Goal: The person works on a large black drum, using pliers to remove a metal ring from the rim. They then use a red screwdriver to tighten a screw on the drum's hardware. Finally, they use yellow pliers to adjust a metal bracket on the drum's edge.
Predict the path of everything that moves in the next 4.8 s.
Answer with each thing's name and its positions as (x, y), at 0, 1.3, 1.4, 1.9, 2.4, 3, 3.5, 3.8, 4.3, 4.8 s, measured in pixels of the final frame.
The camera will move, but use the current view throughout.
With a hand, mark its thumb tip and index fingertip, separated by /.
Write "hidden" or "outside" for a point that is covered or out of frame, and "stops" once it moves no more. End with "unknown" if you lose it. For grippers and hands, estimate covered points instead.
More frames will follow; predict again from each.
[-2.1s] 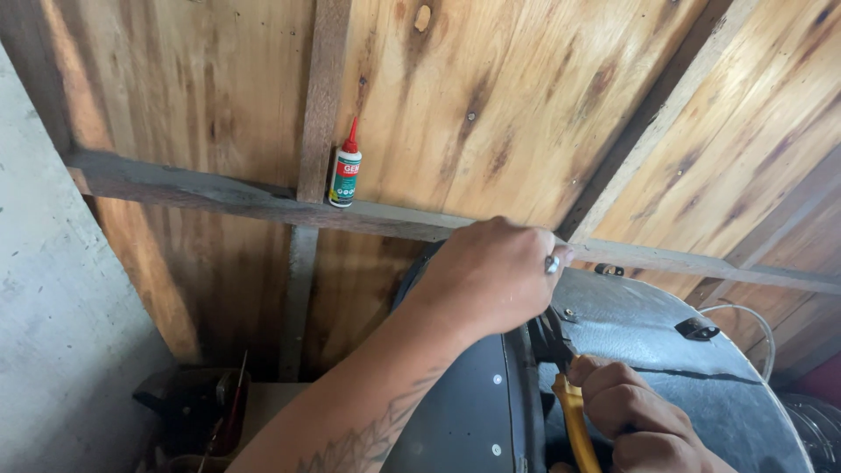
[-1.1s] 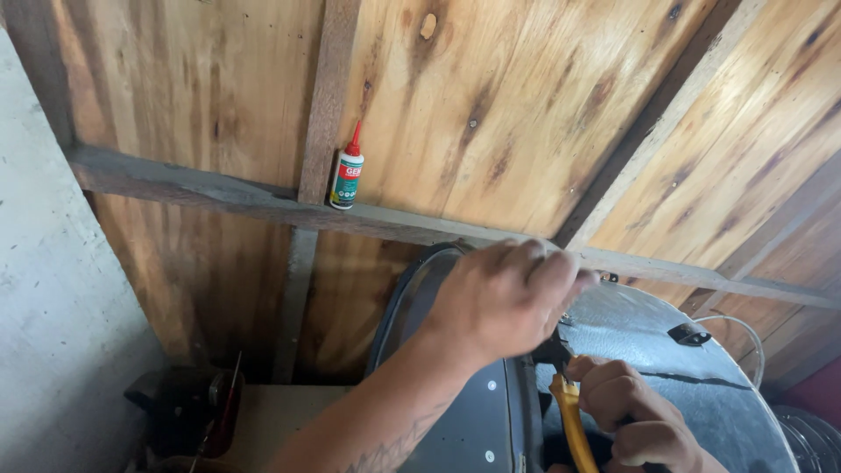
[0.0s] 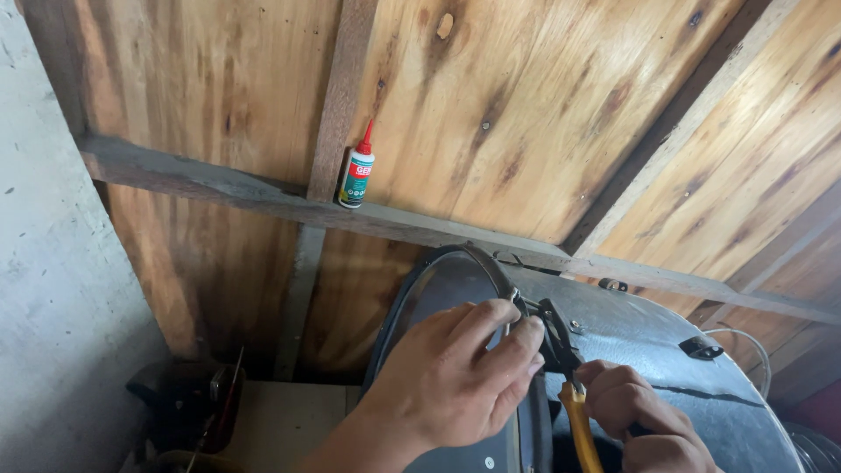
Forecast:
silver wrench: (506, 326) (543, 287) (538, 312) (540, 349) (574, 361) (560, 329) (582, 287) (585, 246) (524, 239) (507, 242)
left hand: (535, 358)/(535, 330) (565, 307)/(529, 297) (556, 329)/(530, 316) (533, 355)/(535, 340) (563, 364)/(562, 350) (551, 336)/(543, 329) (577, 305)/(554, 299) (587, 264)/(555, 271) (548, 199)/(532, 218) (515, 206)/(503, 232)
right hand: (631, 459)/(643, 469) outside/(636, 470) outside/(634, 472) outside outside/(639, 471) outside/(639, 471) (627, 462)/(645, 472) (626, 462)/(644, 470) (626, 463)/(639, 468) (652, 454)/(654, 448)

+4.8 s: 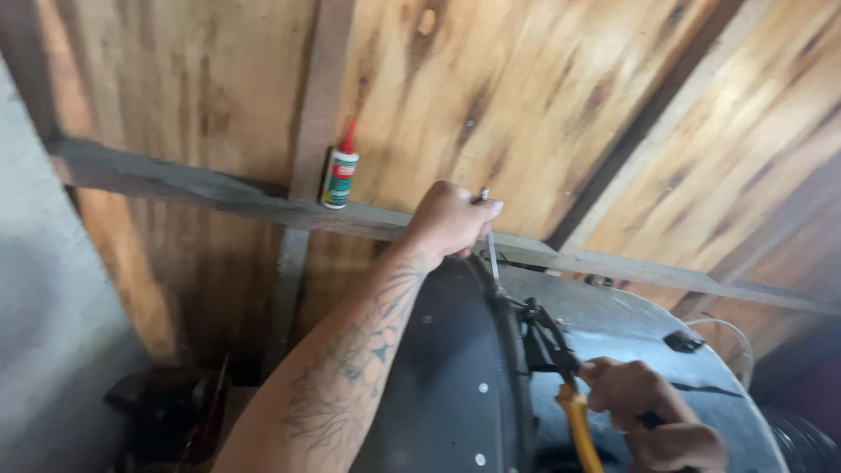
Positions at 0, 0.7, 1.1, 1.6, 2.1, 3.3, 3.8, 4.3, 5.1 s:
yellow-handled long-nose pliers: (574, 386) (585, 400) (575, 396) (564, 386) (587, 388) (602, 380) (611, 388) (604, 373) (612, 382)
silver wrench: (490, 242) (483, 248) (486, 251) (483, 254) (459, 238) (539, 280) (534, 277) stops
left hand: (497, 205)/(485, 232) (493, 212)/(484, 239) (493, 213)/(483, 240) (487, 212)/(485, 238) (451, 185)/(456, 218) (546, 300)/(542, 304) stops
right hand: (635, 452)/(638, 446) outside (645, 468)/outside outside/(624, 459) outside/(644, 453) (643, 391)/(648, 374) (660, 400)/(642, 377) (662, 384)/(618, 367) (637, 404)/(625, 405)

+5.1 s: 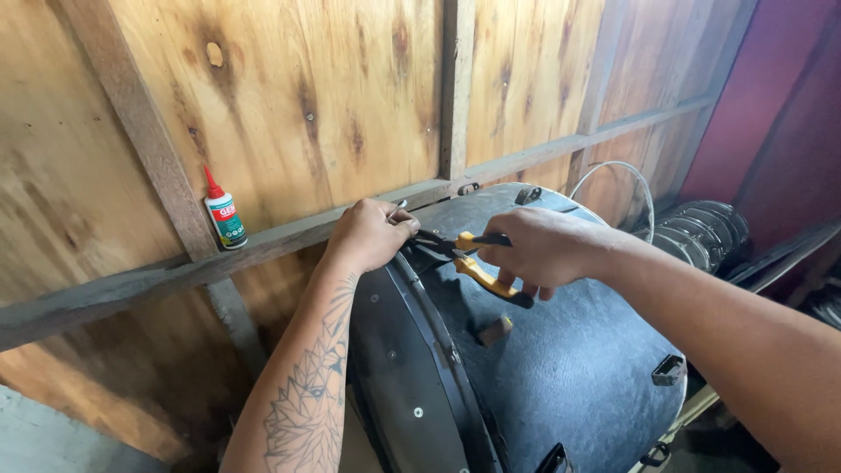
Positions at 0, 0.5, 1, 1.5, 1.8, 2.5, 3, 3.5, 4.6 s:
yellow-handled long-nose pliers: (468, 254) (469, 255) (456, 261) (448, 272) (443, 277) (445, 275) (453, 272) (449, 272) (456, 271)
silver wrench: (397, 209) (396, 208) (389, 205) (390, 206) (393, 207) (389, 208) (321, 226) (338, 219) (382, 240)
left hand: (414, 226)/(416, 224) (414, 228)/(418, 225) (412, 233)/(416, 226) (417, 231)/(416, 226) (418, 230)/(416, 235) (415, 229)/(412, 236) (303, 164)/(325, 205) (338, 185)/(329, 230) (401, 220)/(377, 241)
right hand: (483, 258)/(488, 264) (487, 260)/(491, 266) (471, 264)/(485, 271) (454, 282)/(471, 283) (450, 329)/(448, 254) (462, 307)/(471, 287) (469, 309)/(471, 290) stops

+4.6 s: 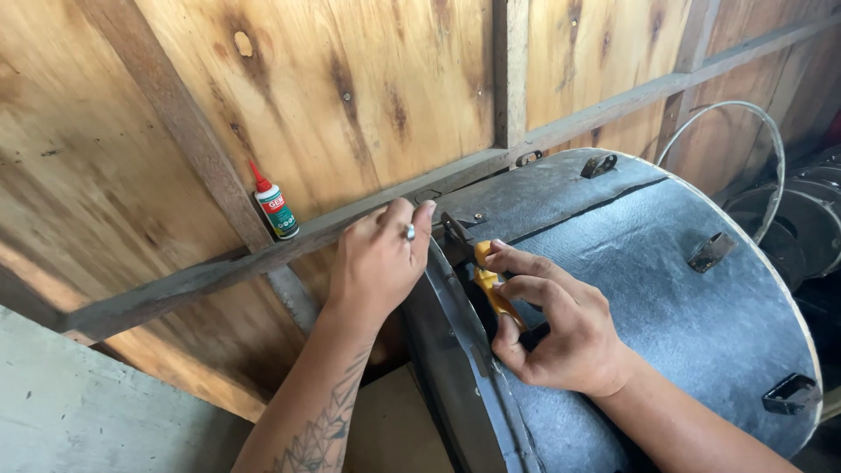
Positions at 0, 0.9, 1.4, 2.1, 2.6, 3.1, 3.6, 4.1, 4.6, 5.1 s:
yellow-handled long-nose pliers: (486, 271) (487, 273) (486, 257) (492, 264) (495, 266) (499, 268) stops
silver wrench: (410, 231) (397, 188) (391, 188) (387, 184) (384, 184) (381, 179) (382, 186) (386, 183) (410, 175) (419, 182)
left hand: (430, 208)/(405, 233) (403, 143)/(396, 187) (395, 147)/(392, 188) (391, 146)/(384, 188) (391, 143)/(391, 152) (382, 151)/(385, 175) (382, 148)/(383, 185) (387, 144)/(388, 172) (433, 157)/(398, 192) (439, 177)/(426, 198)
right hand: (502, 311)/(504, 294) (502, 315)/(506, 295) (497, 306)/(502, 260) (501, 338)/(520, 284) (507, 334)/(521, 279) (510, 325)/(524, 283) (506, 323)/(527, 286) (508, 322)/(526, 287) (518, 320)/(529, 283) (505, 319)/(526, 284)

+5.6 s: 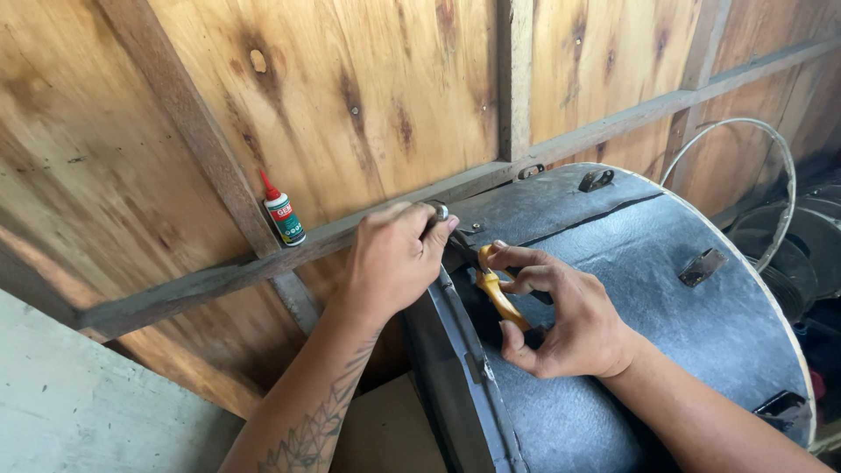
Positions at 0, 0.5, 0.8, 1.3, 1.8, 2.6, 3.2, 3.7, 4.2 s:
yellow-handled long-nose pliers: (489, 273) (489, 273) (489, 271) (487, 270) (486, 269) (520, 248) (614, 301) (634, 337) (649, 388)
silver wrench: (436, 217) (429, 228) (409, 190) (393, 195) (393, 218) (362, 238) (391, 458) hidden hidden
left hand: (448, 218)/(438, 223) (447, 234)/(435, 236) (430, 186)/(408, 216) (393, 161)/(400, 189) (388, 187)/(396, 212) (318, 202)/(348, 226) (396, 456)/(416, 472) unknown
right hand: (492, 321)/(511, 290) (493, 320)/(512, 288) (492, 318)/(512, 287) (493, 318)/(515, 289) (500, 326)/(511, 287) (588, 261)/(593, 261) (697, 337)/(705, 325) (671, 384)/(660, 342) (700, 412)/(672, 371)

